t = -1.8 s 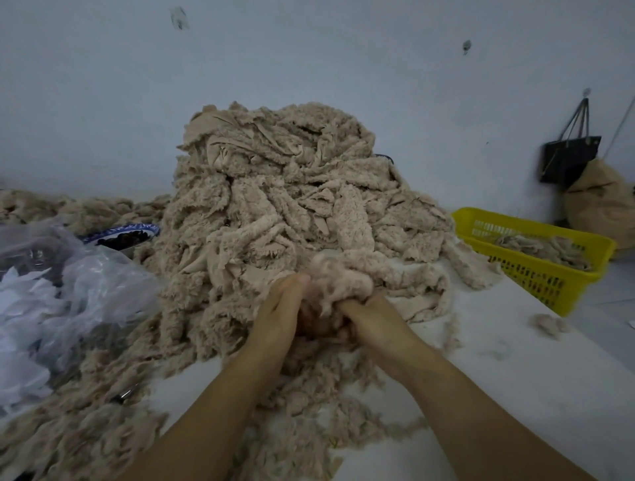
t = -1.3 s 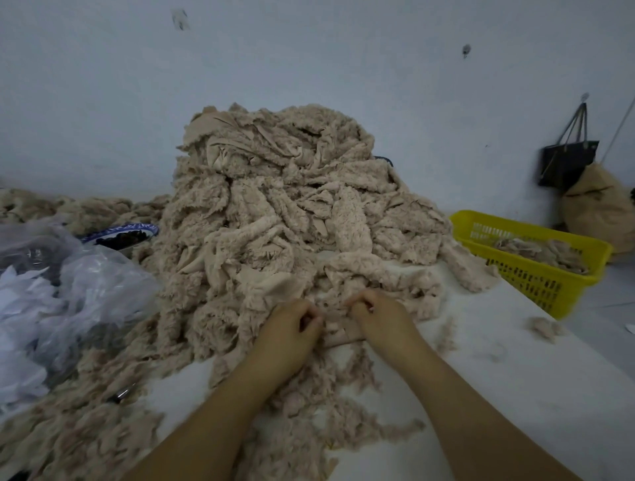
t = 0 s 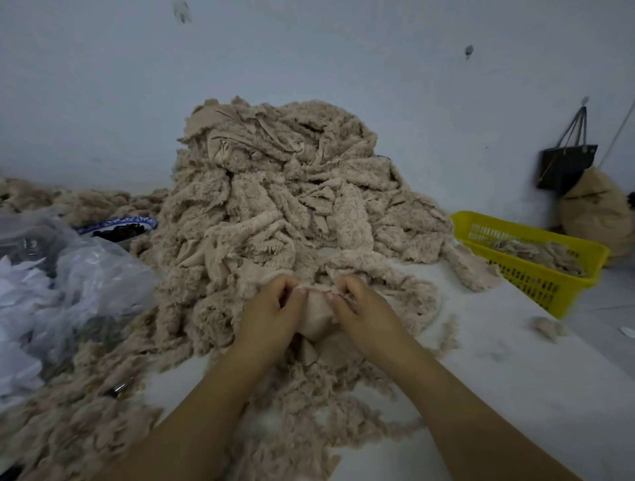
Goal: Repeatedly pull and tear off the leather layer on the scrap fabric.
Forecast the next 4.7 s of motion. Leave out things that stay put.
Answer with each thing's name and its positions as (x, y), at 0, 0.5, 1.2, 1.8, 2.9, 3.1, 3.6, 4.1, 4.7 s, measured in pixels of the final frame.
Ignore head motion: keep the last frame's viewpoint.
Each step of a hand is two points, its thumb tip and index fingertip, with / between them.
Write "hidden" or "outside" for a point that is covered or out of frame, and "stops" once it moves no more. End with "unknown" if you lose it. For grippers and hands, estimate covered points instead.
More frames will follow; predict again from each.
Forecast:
beige plush fabric piece with smooth backing: (319, 319) (337, 320) (366, 312) (342, 296) (300, 295) (327, 299) (353, 295) (313, 317) (322, 327)
left hand: (300, 285)/(305, 296) (318, 296)/(291, 325) (260, 275)/(263, 296) (351, 313)/(335, 320) (290, 271)/(322, 273) (309, 286)/(325, 295) (335, 303)/(350, 309) (322, 295)/(326, 290) (344, 300)/(353, 301)
right hand: (326, 290)/(337, 302) (355, 270)/(349, 272) (390, 269)/(390, 292) (355, 267)/(348, 282) (324, 283)/(308, 298) (362, 273)/(355, 275) (374, 260)/(353, 271) (329, 283)/(337, 303) (335, 275)/(314, 297)

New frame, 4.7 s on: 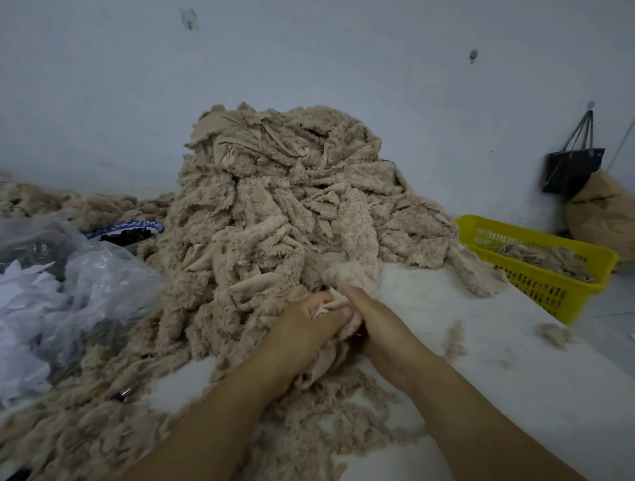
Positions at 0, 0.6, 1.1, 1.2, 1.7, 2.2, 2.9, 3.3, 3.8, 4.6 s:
beige plush fabric piece with smooth backing: (327, 332) (275, 293) (316, 324) (319, 328) (316, 323) (298, 292) (484, 281) stops
beige plush fabric scrap: hidden hidden hidden hidden hidden hidden hidden (345, 306) (305, 334) (345, 315)
long beige plush fabric strip: (358, 230) (358, 230) (358, 230) (358, 230) (358, 230) (358, 230) (358, 230) (359, 233) (349, 246) (350, 241)
left hand: (350, 305)/(359, 306) (271, 252)/(293, 250) (322, 292)/(338, 294) (326, 299)/(341, 298) (311, 301)/(316, 322) (282, 274)/(311, 270) (315, 309)/(336, 304) (339, 304)/(352, 310) (321, 308)/(334, 319) (353, 308)/(360, 289)
right hand: (340, 280)/(320, 302) (419, 273)/(399, 277) (340, 272)/(308, 282) (342, 272)/(319, 281) (377, 278)/(368, 287) (325, 281)/(318, 286) (332, 323)/(345, 320) (353, 282)/(338, 291) (306, 317)/(319, 330) (359, 269)/(328, 294)

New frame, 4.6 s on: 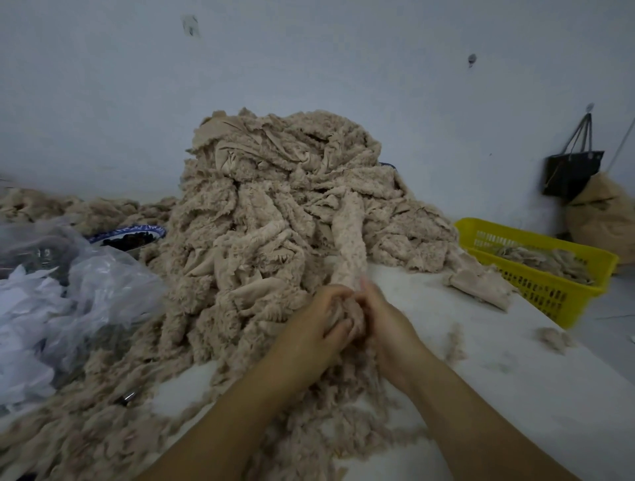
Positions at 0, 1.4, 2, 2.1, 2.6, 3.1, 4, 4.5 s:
beige plush fabric scrap: (345, 319) (316, 305) (350, 326) (349, 326) (350, 322) (371, 313) (310, 319) (366, 327)
long beige plush fabric strip: (349, 248) (346, 246) (361, 245) (361, 244) (360, 239) (357, 237) (325, 243) (374, 251)
left hand: (352, 312)/(359, 294) (302, 278)/(311, 268) (352, 307)/(358, 273) (337, 302)/(346, 272) (272, 286)/(275, 262) (231, 298)/(233, 280) (294, 287)/(297, 299) (360, 311)/(353, 341)
right hand: (359, 274)/(328, 299) (314, 312)/(321, 330) (361, 290)/(350, 307) (370, 285)/(351, 296) (396, 270)/(372, 274) (409, 285)/(401, 288) (296, 339)/(315, 365) (395, 284)/(374, 292)

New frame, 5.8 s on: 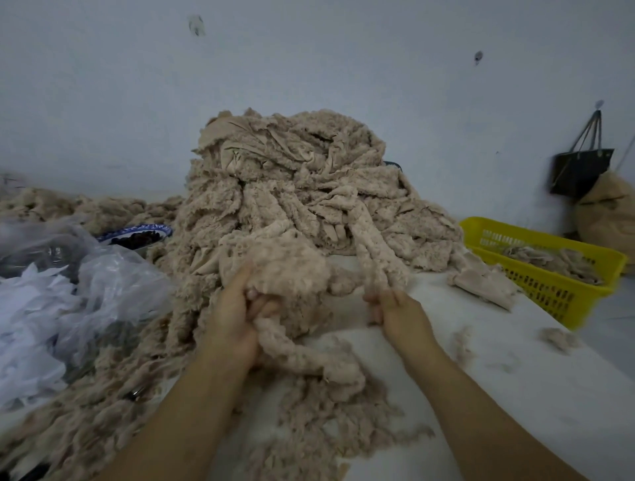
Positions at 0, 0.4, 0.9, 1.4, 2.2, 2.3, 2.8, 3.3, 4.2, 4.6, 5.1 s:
beige plush fabric scrap: (288, 303) (282, 314) (355, 295) (370, 302) (483, 281) stops
long beige plush fabric strip: (377, 253) (381, 251) (381, 251) (381, 251) (341, 285) (333, 291) (350, 286) (344, 303) (366, 302) (342, 305) (334, 311)
left hand: (260, 262)/(258, 283) (266, 269)/(282, 259) (314, 279)/(303, 307) (322, 290)/(333, 328) (321, 285)/(342, 298) (323, 293)/(336, 308) (331, 334)/(346, 350) (338, 296)/(344, 300) (265, 262)/(284, 262) (337, 290)/(350, 298) (324, 286)/(327, 288)
right hand: (383, 283)/(363, 298) (284, 363)/(312, 362) (378, 267)/(354, 269) (366, 276)/(356, 285) (318, 319)/(305, 313) (311, 333)/(305, 338) (341, 289)/(329, 296) (338, 291)/(329, 286) (387, 267)/(364, 266) (338, 287)/(328, 286) (382, 285)/(383, 295)

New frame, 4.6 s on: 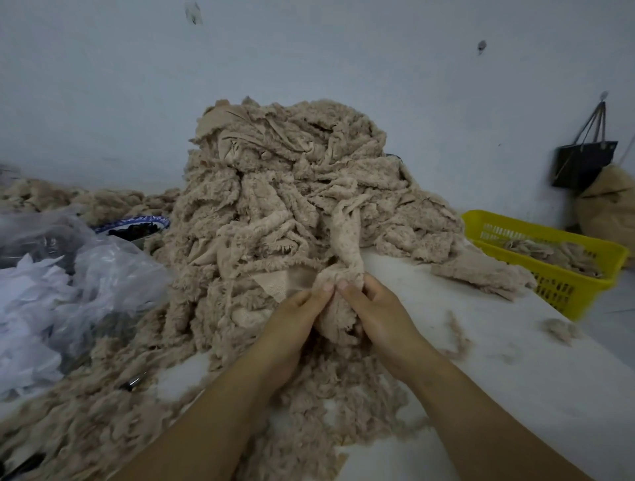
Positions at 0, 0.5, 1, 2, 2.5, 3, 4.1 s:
long beige plush fabric strip: (340, 293) (334, 298) (316, 298) (290, 296) (309, 294) (278, 299) (338, 329)
left hand: (336, 280)/(349, 289) (323, 276)/(326, 279) (309, 269)/(326, 283) (268, 257)/(301, 261) (290, 259)/(310, 256) (263, 253)/(284, 253) (333, 310)/(353, 311)
right hand: (338, 277)/(327, 276) (382, 276)/(383, 286) (394, 272)/(389, 271) (378, 268)/(392, 291) (292, 309)/(302, 325) (370, 263)/(384, 288) (364, 267)/(341, 272)

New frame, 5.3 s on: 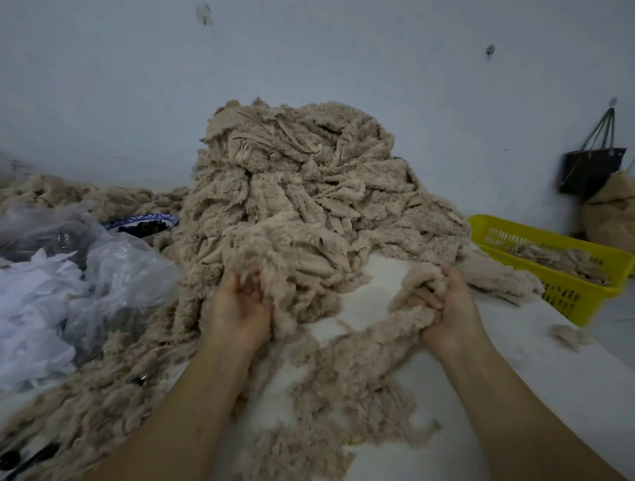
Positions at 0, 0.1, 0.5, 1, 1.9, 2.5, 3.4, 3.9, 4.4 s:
long beige plush fabric strip: (385, 332) (380, 333) (351, 293) (300, 291) (355, 308) (315, 276) (337, 289) (470, 284) (470, 284)
small furry beige fabric piece: hidden hidden hidden hidden hidden hidden hidden (312, 278) (334, 297)
left hand: (236, 267)/(260, 260) (237, 252)/(267, 254) (303, 260)/(309, 281) (287, 271)/(308, 276) (349, 293)/(351, 291) (281, 255)/(296, 254) (322, 259)/(351, 273) (295, 282)/(289, 295) (303, 266)/(317, 275)
right hand: (428, 263)/(439, 287) (413, 264)/(418, 280) (371, 274)/(370, 262) (309, 320)/(292, 298) (376, 298)/(370, 289) (388, 273)/(378, 298) (327, 292)/(323, 296) (379, 275)/(370, 282) (363, 267)/(361, 295)

